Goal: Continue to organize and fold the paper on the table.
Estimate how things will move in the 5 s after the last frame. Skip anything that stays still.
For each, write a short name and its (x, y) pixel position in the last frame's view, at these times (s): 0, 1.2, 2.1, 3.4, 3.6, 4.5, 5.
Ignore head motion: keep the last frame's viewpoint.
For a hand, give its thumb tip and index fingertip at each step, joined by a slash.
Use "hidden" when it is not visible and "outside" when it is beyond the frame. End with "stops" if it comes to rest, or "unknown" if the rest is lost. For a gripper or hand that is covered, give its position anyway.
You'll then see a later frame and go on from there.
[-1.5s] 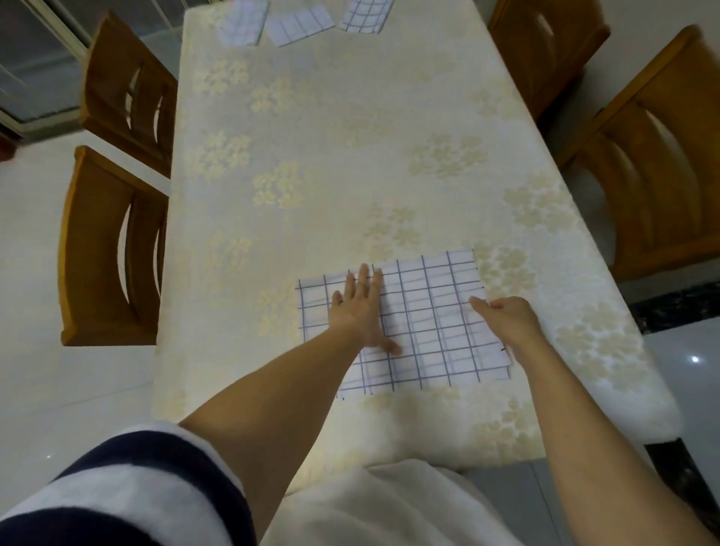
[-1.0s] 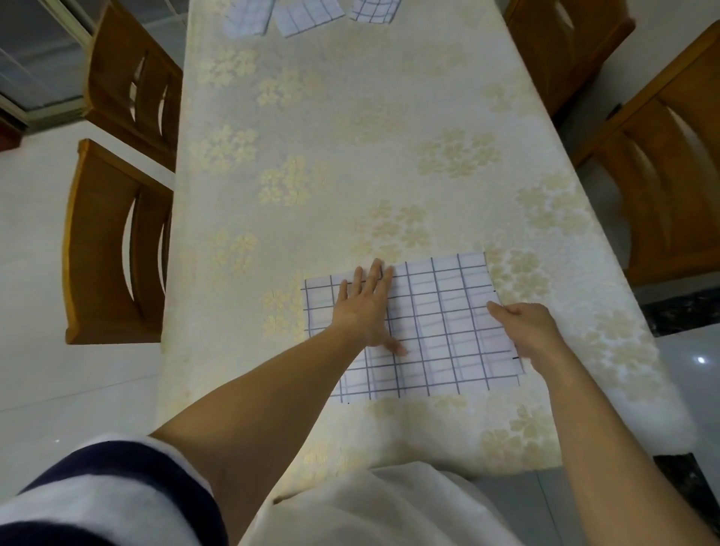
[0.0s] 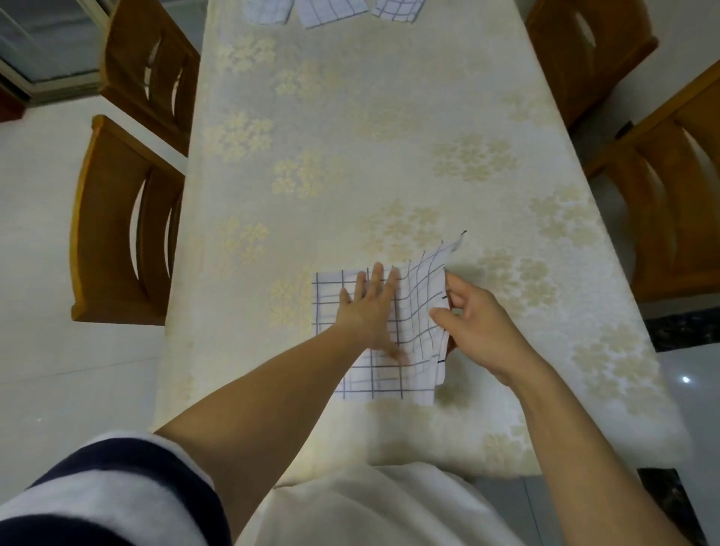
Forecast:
white grid-patterned paper: (388, 329) (357, 334) (360, 332) (396, 329) (386, 330) stops
left hand: (407, 358)/(390, 268) (310, 339)/(304, 289) (371, 286)/(371, 251) (371, 314)/(372, 281) (343, 312)/(335, 280) (361, 313)/(359, 281) (333, 329)/(322, 289)
right hand: (433, 309)/(417, 273) (332, 342)/(341, 299) (400, 320)/(417, 314) (375, 316)/(384, 284) (417, 303)/(433, 273) (373, 313)/(384, 277) (413, 304)/(432, 275)

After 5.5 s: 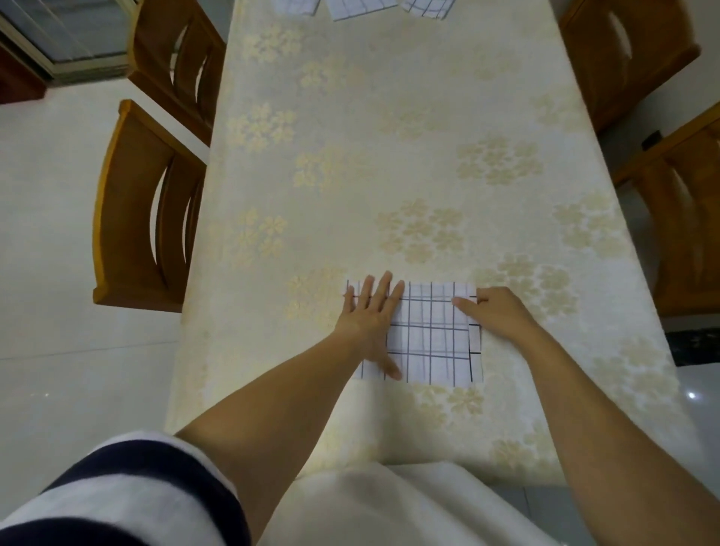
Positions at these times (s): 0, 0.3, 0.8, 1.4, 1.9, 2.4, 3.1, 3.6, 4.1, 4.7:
white grid-patterned paper: (413, 331) (410, 330) (397, 327) (372, 331) (375, 329) (379, 333) (406, 337) (403, 333) stops
left hand: (398, 376)/(396, 281) (400, 377)/(396, 279) (401, 352)/(393, 271) (352, 323)/(339, 295) (383, 289)/(384, 263) (388, 277)/(379, 288) (372, 317)/(355, 323) (391, 325)/(390, 293) (369, 321)/(367, 285) (359, 336)/(356, 299)
right hand: (455, 300)/(472, 314) (448, 315)/(450, 317) (406, 304)/(409, 313) (390, 333)/(389, 312) (389, 332)/(391, 312) (397, 296)/(410, 320) (429, 296)/(436, 286) (403, 330)/(415, 295) (427, 312)/(444, 281) (431, 326)/(452, 295)

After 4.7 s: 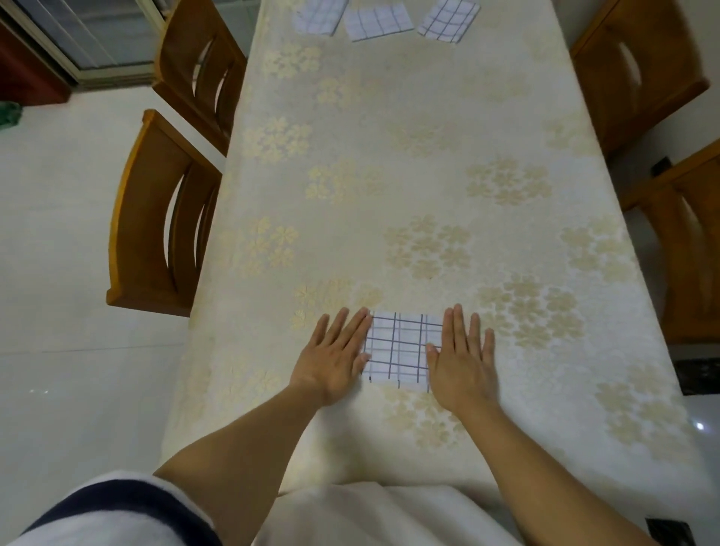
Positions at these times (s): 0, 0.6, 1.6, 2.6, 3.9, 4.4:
white grid-patterned paper: (403, 349) (405, 347) (329, 360) outside outside outside
left hand: (364, 349)/(362, 312) (376, 338)/(376, 305) (284, 330)/(290, 341) outside outside outside
right hand: (436, 342)/(458, 312) (428, 342)/(444, 311) (365, 337)/(367, 337) outside outside outside

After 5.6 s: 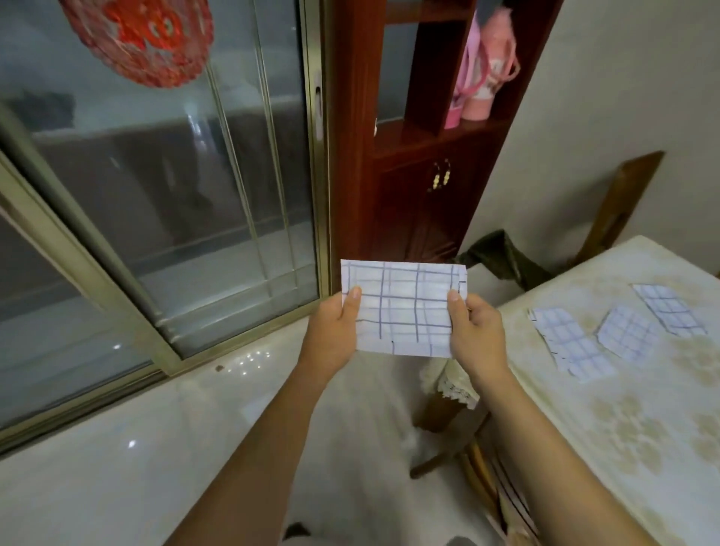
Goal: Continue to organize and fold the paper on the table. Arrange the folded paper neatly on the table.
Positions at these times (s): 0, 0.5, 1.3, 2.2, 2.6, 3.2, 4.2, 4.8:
white grid-patterned paper: (404, 308) (397, 264) (503, 220) (587, 207) (650, 218) (672, 261) (677, 271) (668, 277)
left hand: (354, 287)/(369, 308) (366, 231)/(372, 256) (490, 189)/(487, 204) (584, 183)/(584, 190) (643, 192)/(637, 202) (656, 242)/(657, 246) (667, 253)/(685, 258) (659, 263)/(684, 263)
right hand: (454, 292)/(442, 311) (434, 243)/(420, 256) (541, 214)/(528, 223) (622, 206)/(605, 209) (686, 217)/(670, 223) (706, 259)/(695, 261) (692, 264)/(713, 273) (693, 275)/(719, 288)

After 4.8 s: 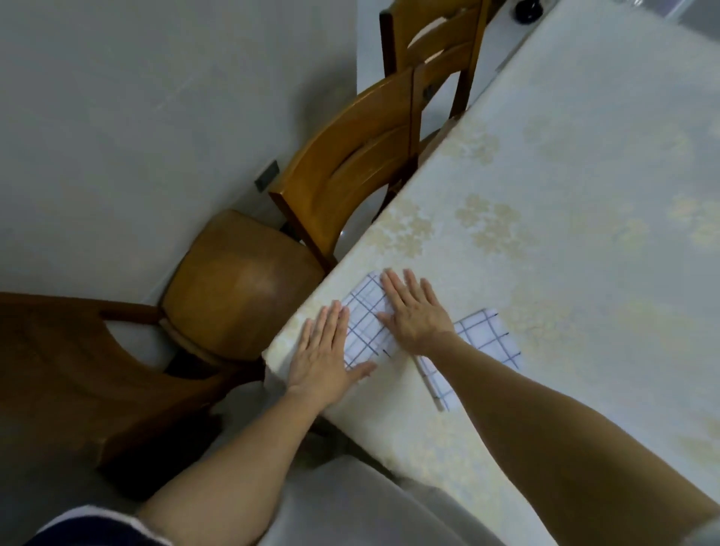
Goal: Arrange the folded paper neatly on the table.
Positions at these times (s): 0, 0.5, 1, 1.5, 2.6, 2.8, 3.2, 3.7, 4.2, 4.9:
folded white paper with bold grid: (469, 357) (473, 361) (465, 369) (440, 376) (440, 382) (439, 382) (446, 377) (443, 378) (444, 385) (444, 385)
folded white paper with faint grid: (573, 436) (573, 436) (573, 436) (573, 436) (573, 436) (573, 436) (573, 436) (573, 436) (573, 439) (560, 450)
left hand: (377, 361)/(341, 306) (438, 353)/(438, 333) (427, 375)/(415, 368) (402, 385)/(400, 366) (415, 413)/(416, 353) (414, 413)/(419, 348) (353, 347)/(337, 299) (366, 356)/(348, 311) (499, 401)/(505, 361) (524, 423)/(508, 424)
right hand: (379, 306)/(389, 272) (445, 413)/(480, 384) (466, 430)/(466, 421) (423, 413)/(438, 362) (415, 420)/(434, 333) (414, 421)/(434, 329) (387, 397)/(413, 346) (379, 404)/(417, 349) (520, 436)/(544, 411) (541, 453)/(552, 413)

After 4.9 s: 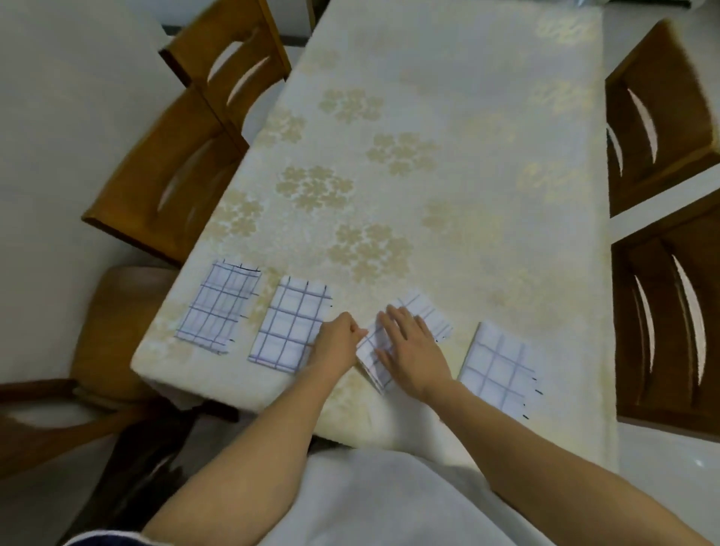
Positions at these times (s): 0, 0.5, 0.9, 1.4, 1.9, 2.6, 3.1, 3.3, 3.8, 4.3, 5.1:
folded white paper with faint grid: (403, 340) (375, 341) (381, 344) (379, 345) (383, 346) (384, 344) (374, 343) (370, 341) stops
folded pale paper with wide grid: (497, 375) (497, 375) (497, 375) (497, 375) (497, 375) (497, 375) (497, 375) (497, 375) (498, 395) (461, 365) (460, 364)
left hand: (362, 329)/(351, 336) (340, 356)/(337, 361) (346, 361)/(344, 365) (347, 362)/(340, 372) (362, 364)/(363, 340) (346, 347)/(337, 349) (355, 363)/(357, 314) (384, 353)/(393, 316) (483, 381)/(465, 374) (438, 354)/(425, 352) (442, 393)/(436, 339)
right hand: (377, 346)/(383, 312) (348, 371)/(345, 322) (350, 377)/(345, 322) (353, 384)/(349, 322) (356, 380)/(353, 317) (359, 385)/(371, 328) (355, 381)/(371, 324) (401, 358)/(420, 315) (488, 389)/(509, 359) (441, 367)/(454, 332) (432, 377)/(430, 332)

